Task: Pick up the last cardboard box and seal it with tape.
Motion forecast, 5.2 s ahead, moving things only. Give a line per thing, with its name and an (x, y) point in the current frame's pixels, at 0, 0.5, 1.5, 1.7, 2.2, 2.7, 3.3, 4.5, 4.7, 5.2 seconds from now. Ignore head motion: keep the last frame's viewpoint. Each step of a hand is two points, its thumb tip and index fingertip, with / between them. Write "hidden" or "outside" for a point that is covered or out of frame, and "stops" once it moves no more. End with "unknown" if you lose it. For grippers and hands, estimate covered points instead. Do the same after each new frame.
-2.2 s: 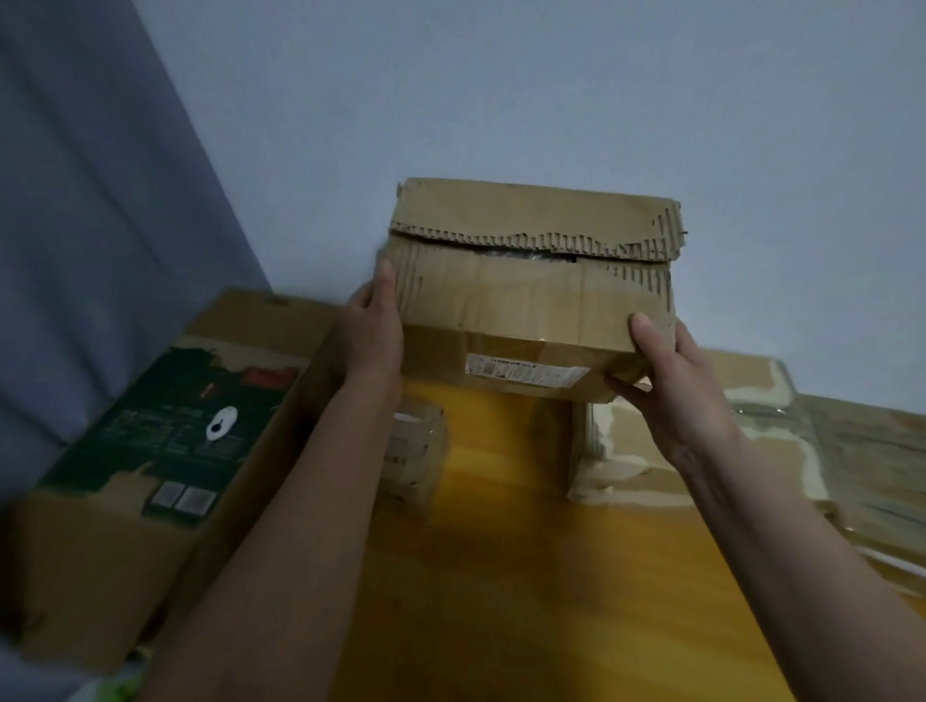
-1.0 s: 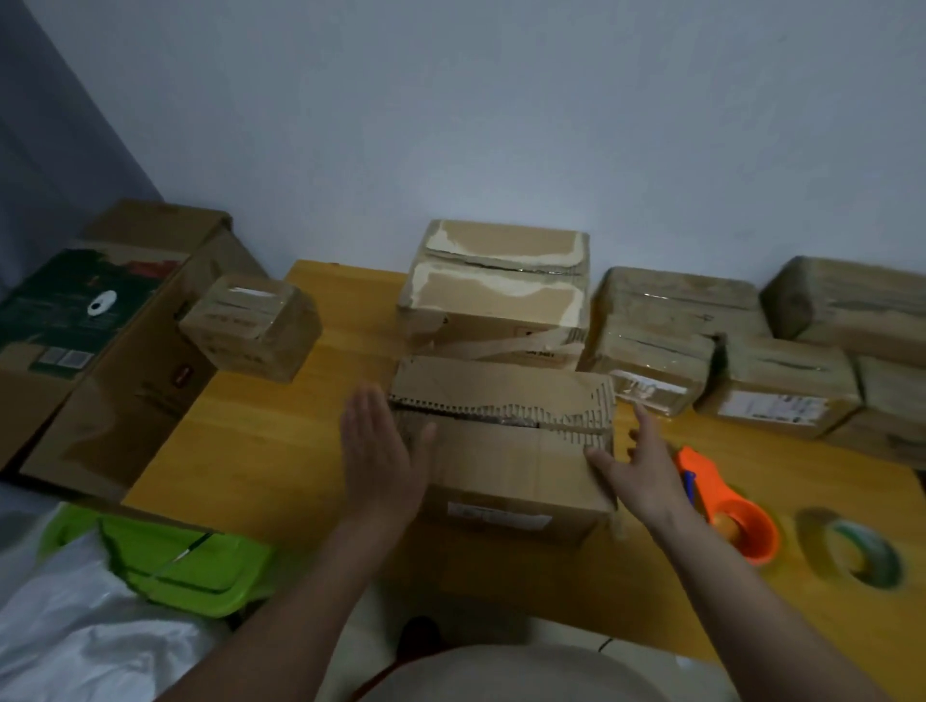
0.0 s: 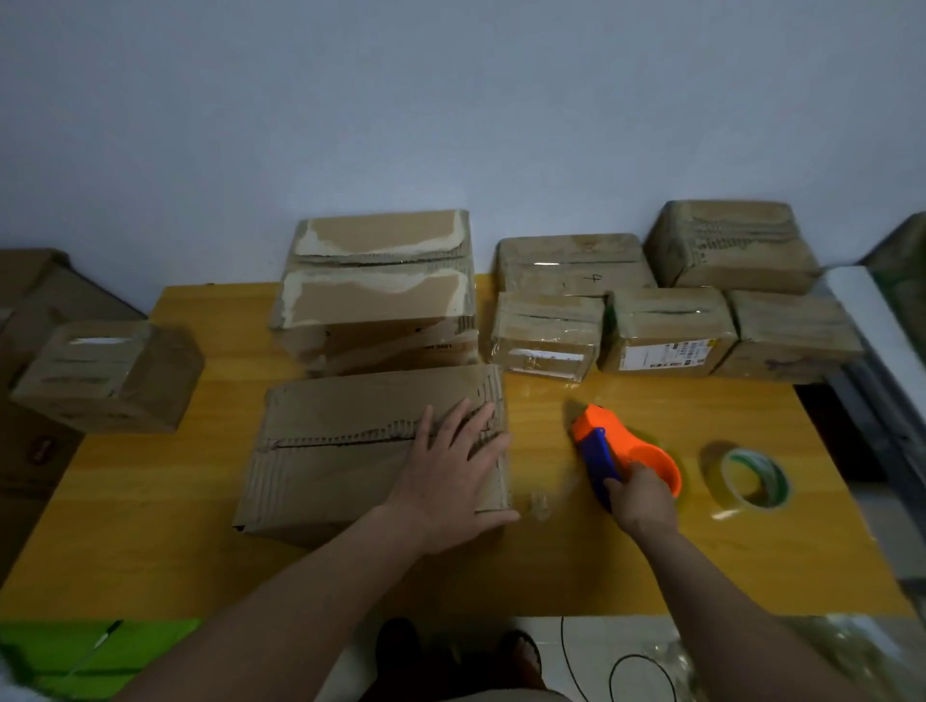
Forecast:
cardboard box with torn corrugated flaps: (373, 452) (383, 467) (383, 467) (383, 467) (383, 467) (383, 467) (376, 465) (386, 465) (385, 466) (393, 465)
orange and blue tape dispenser: (625, 457) (553, 431) (438, 440) (419, 462) (295, 450) (272, 441) (266, 441) (404, 433) (414, 427) (457, 421)
left hand: (521, 511)/(509, 427) (475, 326)/(493, 345) (378, 352)/(380, 364) (311, 371)/(316, 380) (222, 412)/(235, 418) (229, 429)/(242, 441) (229, 452)/(235, 428) (321, 537)/(281, 403) (344, 438)/(291, 378) (337, 431)/(296, 390)
right hand: (610, 482)/(625, 483) (589, 455)/(569, 438) (449, 415)/(472, 411) (433, 429)/(461, 422) (299, 414)/(348, 414) (271, 420)/(329, 418) (268, 420)/(319, 418) (389, 408)/(429, 408) (388, 408)/(443, 403) (429, 403)/(469, 402)

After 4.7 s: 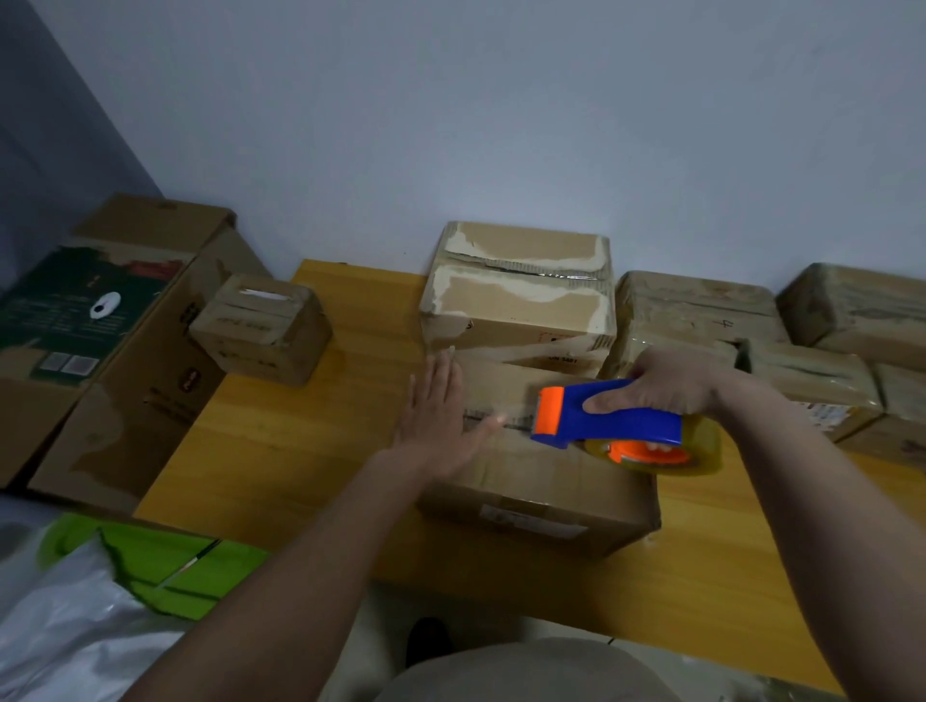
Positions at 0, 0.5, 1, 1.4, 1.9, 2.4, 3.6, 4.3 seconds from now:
cardboard box with torn corrugated flaps: (538, 456) (540, 457) (542, 457) (539, 454) (533, 444) (537, 444) (533, 440) (523, 440)
orange and blue tape dispenser: (619, 421) (660, 423) (778, 463) (762, 478) (763, 470) (788, 487) (734, 520) (734, 520)
left hand: (507, 421)/(459, 358) (491, 415)/(454, 370) (493, 416)/(456, 370) (623, 466)/(583, 392) (662, 479)/(646, 403) (683, 514)/(643, 402) (636, 496)/(630, 424) (640, 539)/(636, 436)
right hand: (578, 400)/(619, 408) (620, 404)/(648, 412) (741, 443)/(753, 453) (768, 475)/(730, 470) (751, 470)/(744, 466) (763, 480)/(774, 478) (630, 462)/(645, 423) (639, 446)/(647, 417)

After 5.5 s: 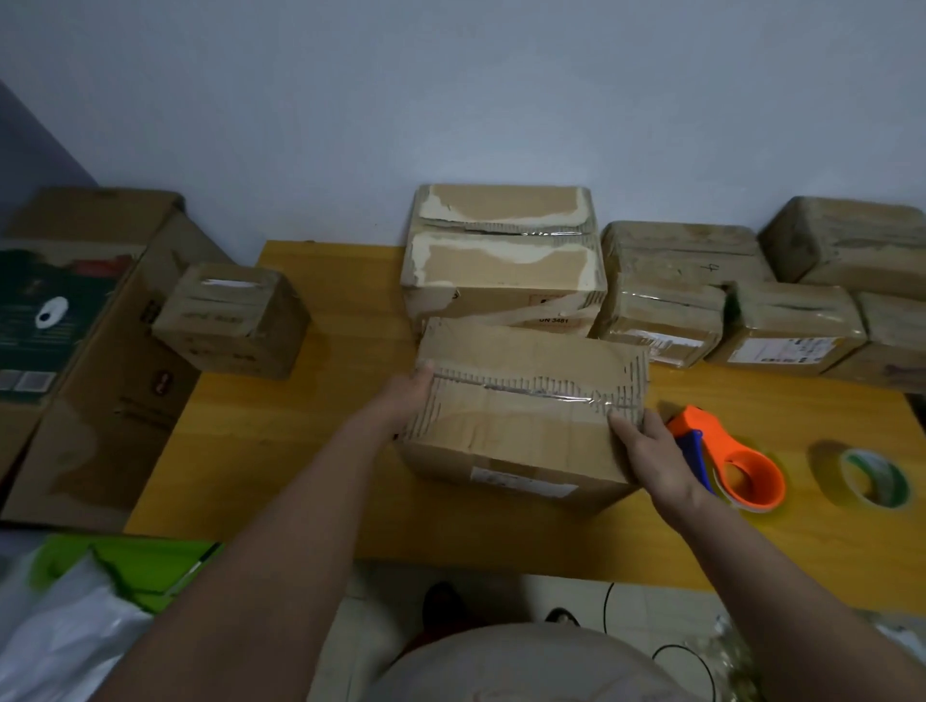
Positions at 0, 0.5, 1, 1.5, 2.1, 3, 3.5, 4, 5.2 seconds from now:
cardboard box with torn corrugated flaps: (524, 412) (514, 418) (537, 393) (529, 393) (533, 401) (533, 401) (533, 401) (533, 401) (540, 406)
orange and blue tape dispenser: (726, 459) (726, 459) (726, 459) (729, 457) (722, 435) (722, 518) (662, 519) (641, 505) (718, 510)
left hand: (434, 362)/(432, 391) (624, 529)/(545, 408) (514, 469)/(560, 391) (662, 458)/(633, 442) (657, 346)/(654, 335) (535, 423)/(538, 425) (433, 453)/(434, 454) (440, 456)/(453, 465) (478, 527)/(487, 446)
right hand: (610, 410)/(618, 404) (610, 384)/(641, 402) (604, 436)/(615, 478) (691, 482)/(727, 482) (748, 490)/(732, 474) (741, 535)/(699, 516) (635, 522)/(637, 490) (607, 498)/(629, 488) (697, 512)/(701, 500)

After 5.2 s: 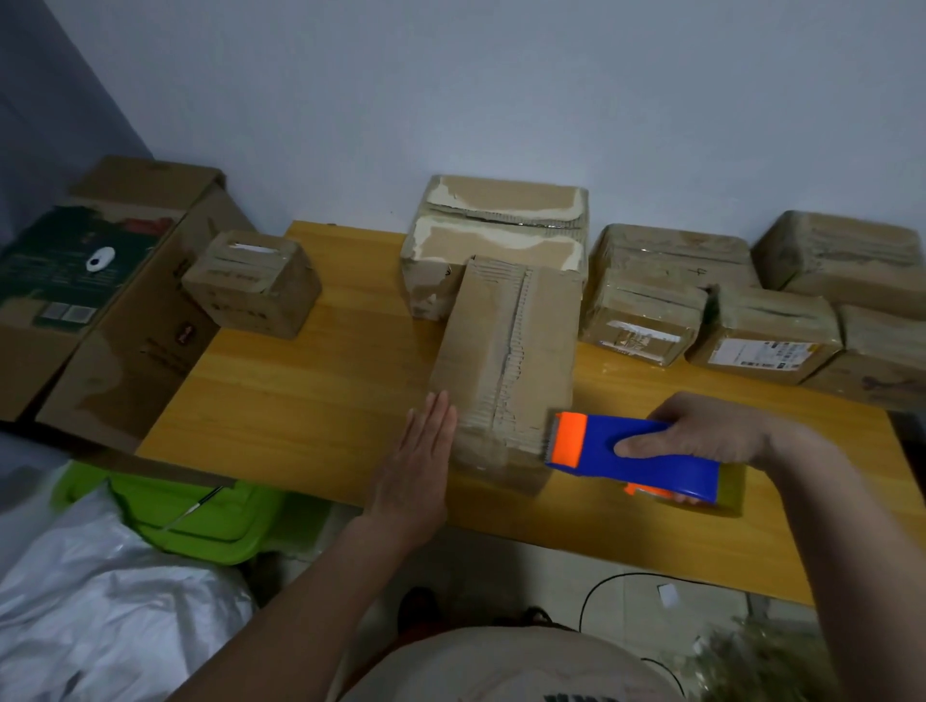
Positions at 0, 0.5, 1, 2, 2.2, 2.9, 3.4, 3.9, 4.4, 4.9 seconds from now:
cardboard box with torn corrugated flaps: (506, 369) (503, 367) (504, 366) (501, 370) (502, 373) (443, 379) (440, 368) (443, 368) (434, 387) (434, 384)
orange and blue tape dispenser: (639, 456) (639, 467) (689, 483) (682, 474) stops
left hand: (433, 464)/(447, 390) (510, 498)/(542, 418) (514, 499)/(553, 423) (498, 413)/(500, 380) (495, 410)/(500, 384) (498, 486)/(511, 400) (522, 465)/(524, 365) (525, 456)/(527, 368) (537, 435)/(522, 350) (532, 432)/(522, 350)
right hand: (616, 450)/(632, 453) (619, 451)/(638, 455) (658, 476)/(683, 489) (659, 479)/(691, 481) (601, 401)/(606, 389) (599, 329)/(572, 332) (541, 363)/(545, 342) (588, 318)/(576, 370) (521, 327)/(547, 302) (544, 315)/(542, 300)

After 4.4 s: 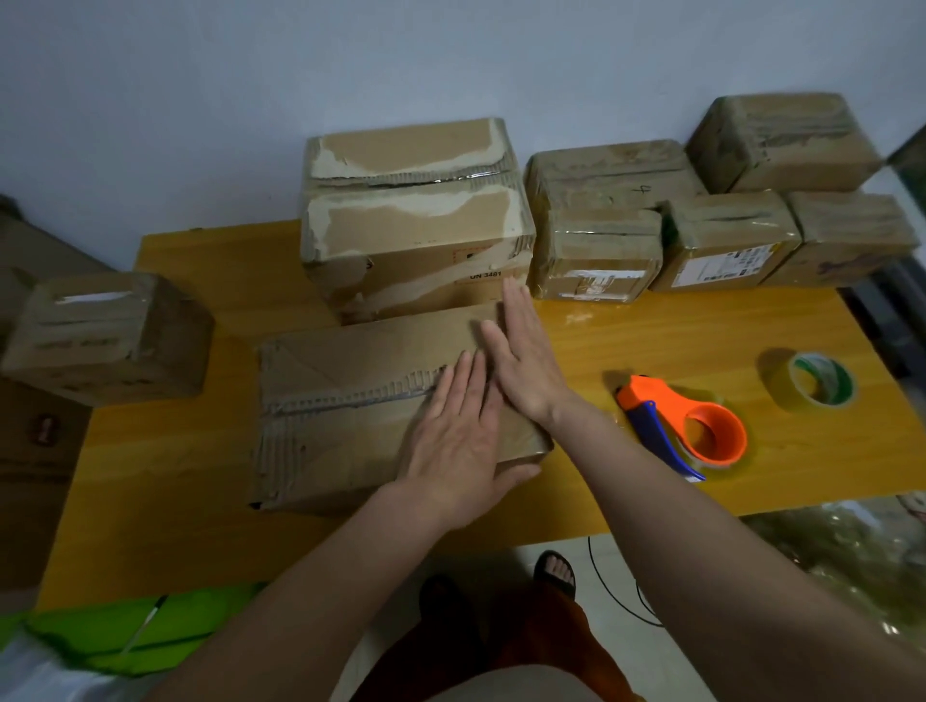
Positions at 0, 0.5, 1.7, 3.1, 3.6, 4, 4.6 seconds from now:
cardboard box with torn corrugated flaps: (398, 412) (397, 409) (393, 400) (395, 398) (416, 400) (445, 402) (474, 367)
left hand: (545, 452)/(498, 353) (539, 449)/(498, 353) (530, 424)/(494, 338) (501, 436)/(488, 344) (533, 367)/(471, 309) (497, 540)/(470, 421) (540, 461)/(528, 412)
right hand: (486, 321)/(505, 279) (509, 299)/(498, 277) (552, 391)/(533, 366) (486, 293)/(481, 289) (576, 343)/(581, 338) (489, 355)/(503, 300) (637, 426)/(675, 417)

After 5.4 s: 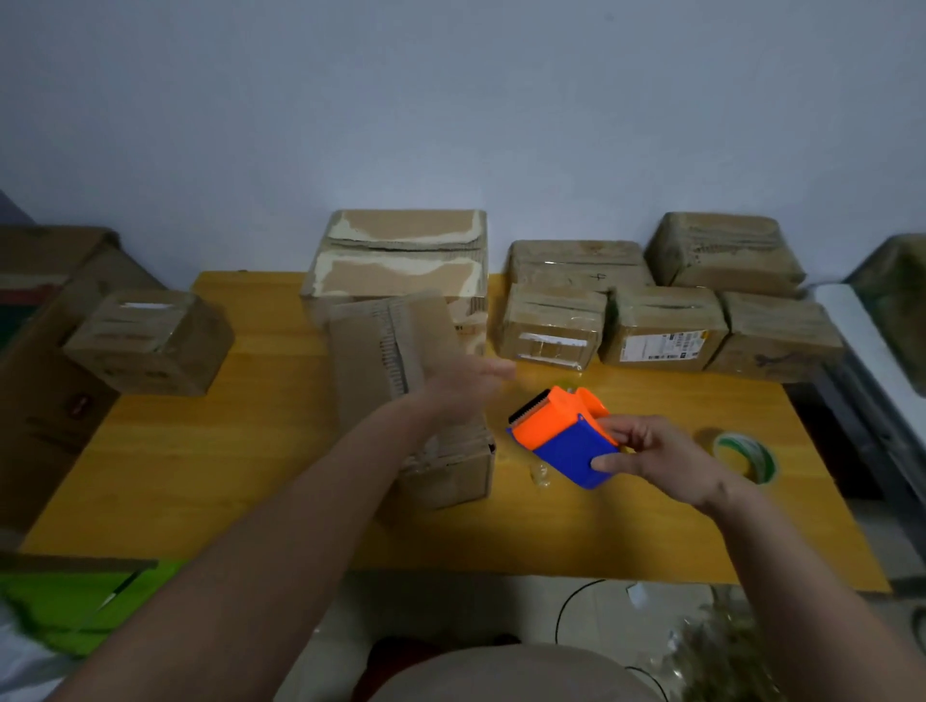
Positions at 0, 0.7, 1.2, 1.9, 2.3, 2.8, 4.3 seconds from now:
orange and blue tape dispenser: (564, 434) (540, 499) (471, 536) (394, 484) (407, 480) (503, 447) (614, 421)
left hand: (493, 382)/(511, 368) (464, 431)/(469, 437) (342, 483)/(349, 487) (327, 473)/(347, 497) (372, 535)/(368, 453) (369, 541)/(364, 463) (494, 499)/(486, 416)
right hand: (589, 463)/(575, 444) (546, 484)/(536, 483) (469, 506)/(489, 495) (394, 472)/(435, 447) (395, 469)/(437, 443) (486, 440)/(520, 427) (579, 433)/(607, 419)

